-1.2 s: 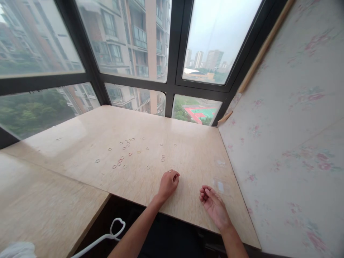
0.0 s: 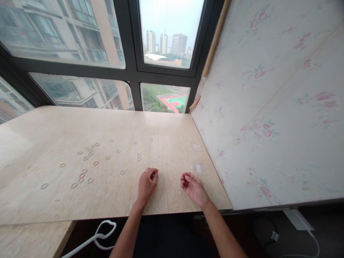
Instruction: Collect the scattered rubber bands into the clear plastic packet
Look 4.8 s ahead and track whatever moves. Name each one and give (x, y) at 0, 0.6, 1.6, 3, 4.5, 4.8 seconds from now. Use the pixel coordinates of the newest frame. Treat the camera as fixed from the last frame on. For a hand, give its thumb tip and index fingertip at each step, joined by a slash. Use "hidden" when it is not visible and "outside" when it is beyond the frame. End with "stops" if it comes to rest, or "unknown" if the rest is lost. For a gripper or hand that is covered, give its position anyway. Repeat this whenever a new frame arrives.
left hand: (156, 173)/(158, 172) (155, 173)/(157, 172) (136, 180)/(140, 175) (123, 169)/(120, 171) (172, 163)/(173, 161) (165, 168)/(167, 165)
right hand: (186, 177)/(184, 175) (185, 175)/(183, 174) (171, 187)/(181, 202) (169, 189)/(176, 205) (173, 186)/(176, 201) (168, 180)/(169, 186)

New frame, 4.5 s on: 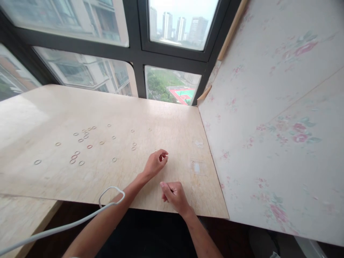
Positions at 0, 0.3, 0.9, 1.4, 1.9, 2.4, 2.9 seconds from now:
thin brownish rubber band: (134, 145) (134, 145) (134, 145) (139, 143) (189, 149) (195, 163) (197, 161)
left hand: (166, 158)/(168, 156) (158, 162)/(161, 159) (154, 164)/(158, 164) (154, 164)/(158, 163) (157, 162)/(160, 163) stops
right hand: (162, 183)/(163, 201) (157, 176)/(159, 182) (131, 143)/(131, 144) (137, 145)/(136, 145) (185, 147)/(187, 149) (194, 162)/(195, 164) (196, 157)/(196, 160)

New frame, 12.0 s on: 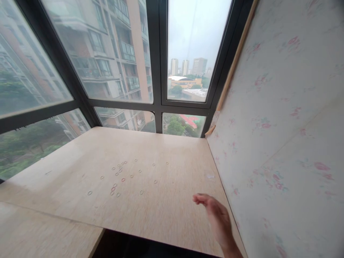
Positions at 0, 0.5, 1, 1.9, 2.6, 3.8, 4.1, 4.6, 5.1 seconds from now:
thin olive rubber band: (155, 181) (155, 181) (155, 181) (155, 181) (156, 180) (208, 194) (208, 194) hidden hidden
right hand: (211, 207)/(200, 204) (182, 213)/(179, 217) (184, 210)/(182, 216) (182, 208)/(182, 216) (179, 203)/(183, 213) (182, 204)/(181, 211) (183, 206)/(182, 214) (180, 202)/(181, 213) (163, 168)/(162, 173)

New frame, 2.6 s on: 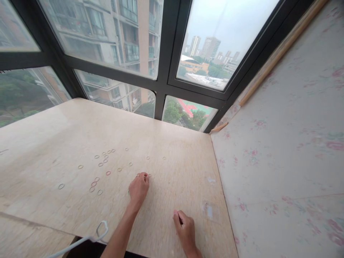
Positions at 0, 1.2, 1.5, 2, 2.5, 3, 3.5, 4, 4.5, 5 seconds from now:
thin olive rubber band: (149, 176) (208, 201) (207, 201) hidden hidden hidden hidden hidden hidden hidden
thin grayish rubber band: (148, 158) (148, 158) (148, 158) (148, 158) (148, 158) (148, 158) (156, 165) (199, 194) (212, 208) (213, 208)
left hand: (148, 176)/(146, 177) (210, 201)/(212, 198) (209, 200)/(211, 202) (174, 185)/(177, 183) (158, 194)/(162, 196) (156, 193)/(159, 197) (157, 193)/(160, 194) (159, 196)/(162, 194) (160, 199)/(163, 197) (161, 200)/(164, 199)
right hand: (176, 213)/(179, 226) (179, 213)/(177, 221) (179, 216)/(178, 226) (178, 213)/(177, 225) (161, 168)/(159, 172) (145, 158)/(148, 157) (156, 165)/(157, 166) (200, 195)/(200, 197) (214, 209)/(211, 210) (215, 209)/(212, 208)

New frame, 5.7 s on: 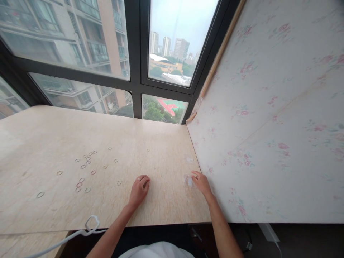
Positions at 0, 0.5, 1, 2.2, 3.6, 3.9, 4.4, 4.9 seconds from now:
reddish-brown rubber band: (82, 180) (82, 180) (82, 180) (82, 180) (131, 166) (174, 174) (188, 175) hidden
left hand: (148, 182)/(150, 181) (148, 181)/(151, 181) (145, 182)/(149, 181) (71, 188)/(72, 186) (130, 164)/(129, 163) (174, 172)/(174, 171) (188, 174)/(190, 175) (167, 176)/(168, 175)
right hand: (192, 176)/(190, 172) (192, 175)/(188, 173) (172, 190)/(170, 190) (171, 191)/(171, 188) (173, 189)/(171, 187) (175, 189)/(170, 186) (176, 191)/(172, 192) (175, 190)/(170, 187)

